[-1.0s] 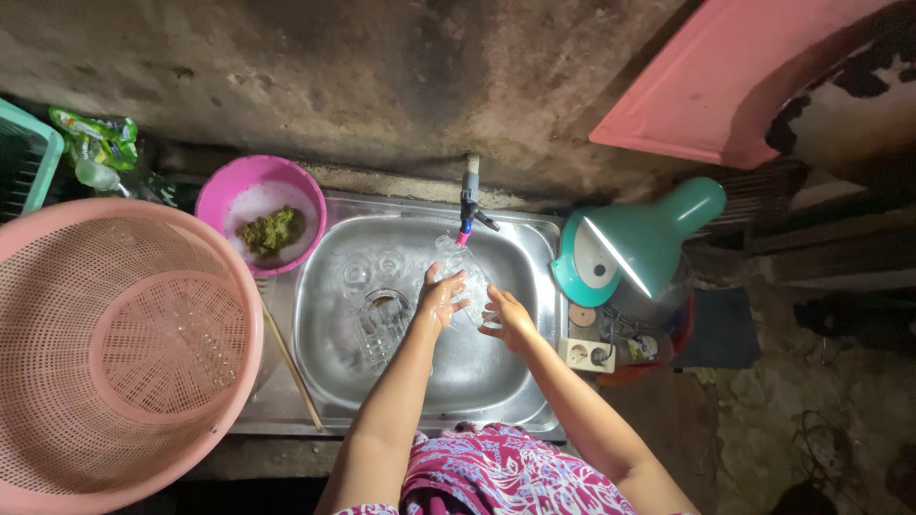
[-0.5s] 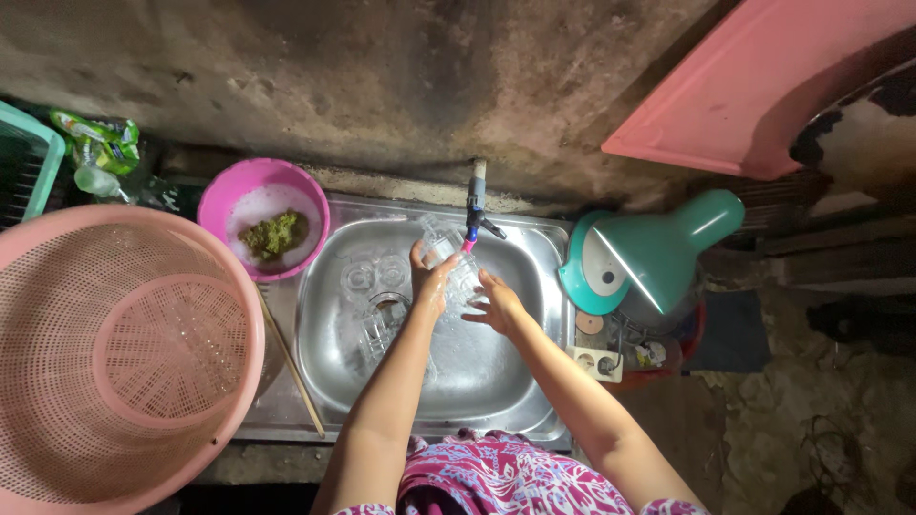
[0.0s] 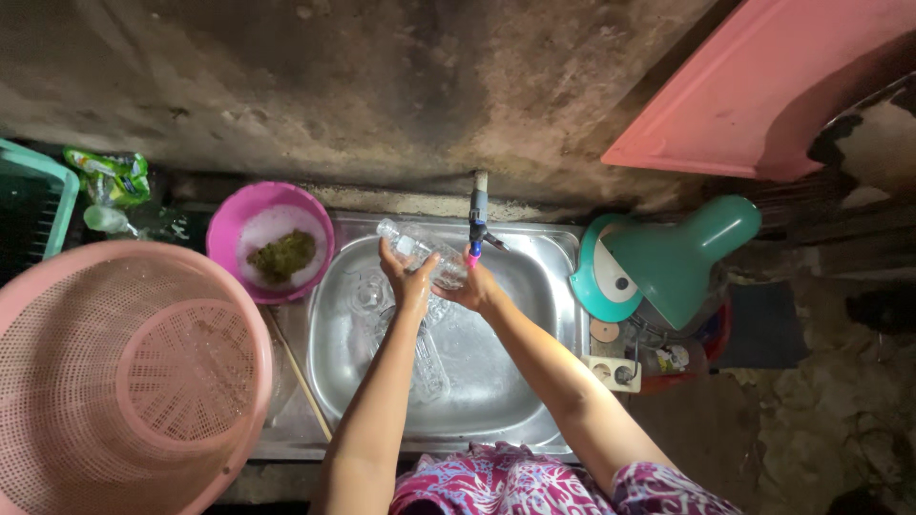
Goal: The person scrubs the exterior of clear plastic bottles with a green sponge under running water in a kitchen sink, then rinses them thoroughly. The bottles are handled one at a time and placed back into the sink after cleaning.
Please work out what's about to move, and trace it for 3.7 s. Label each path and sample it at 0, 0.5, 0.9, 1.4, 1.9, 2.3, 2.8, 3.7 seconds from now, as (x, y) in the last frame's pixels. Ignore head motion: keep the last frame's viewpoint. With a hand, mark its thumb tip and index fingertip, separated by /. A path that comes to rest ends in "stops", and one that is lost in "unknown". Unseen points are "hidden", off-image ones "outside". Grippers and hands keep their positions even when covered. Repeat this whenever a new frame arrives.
clear plastic bottle: (425, 255) (424, 254) (462, 302) (471, 343) (470, 337) (473, 330) stops
left hand: (437, 258)/(384, 236) (416, 252)/(386, 250) (430, 261)/(439, 268) (474, 297)/(473, 297) (477, 299)/(470, 293) (477, 301)/(456, 287) (487, 339)/(447, 316) (483, 337)/(448, 317)
right hand: (468, 246)/(451, 257) (468, 243)/(456, 246) (493, 309)/(499, 293) (477, 381)/(492, 341) (474, 374)/(488, 333) (471, 368)/(485, 330) (470, 365)/(489, 328) (472, 365)/(485, 337)

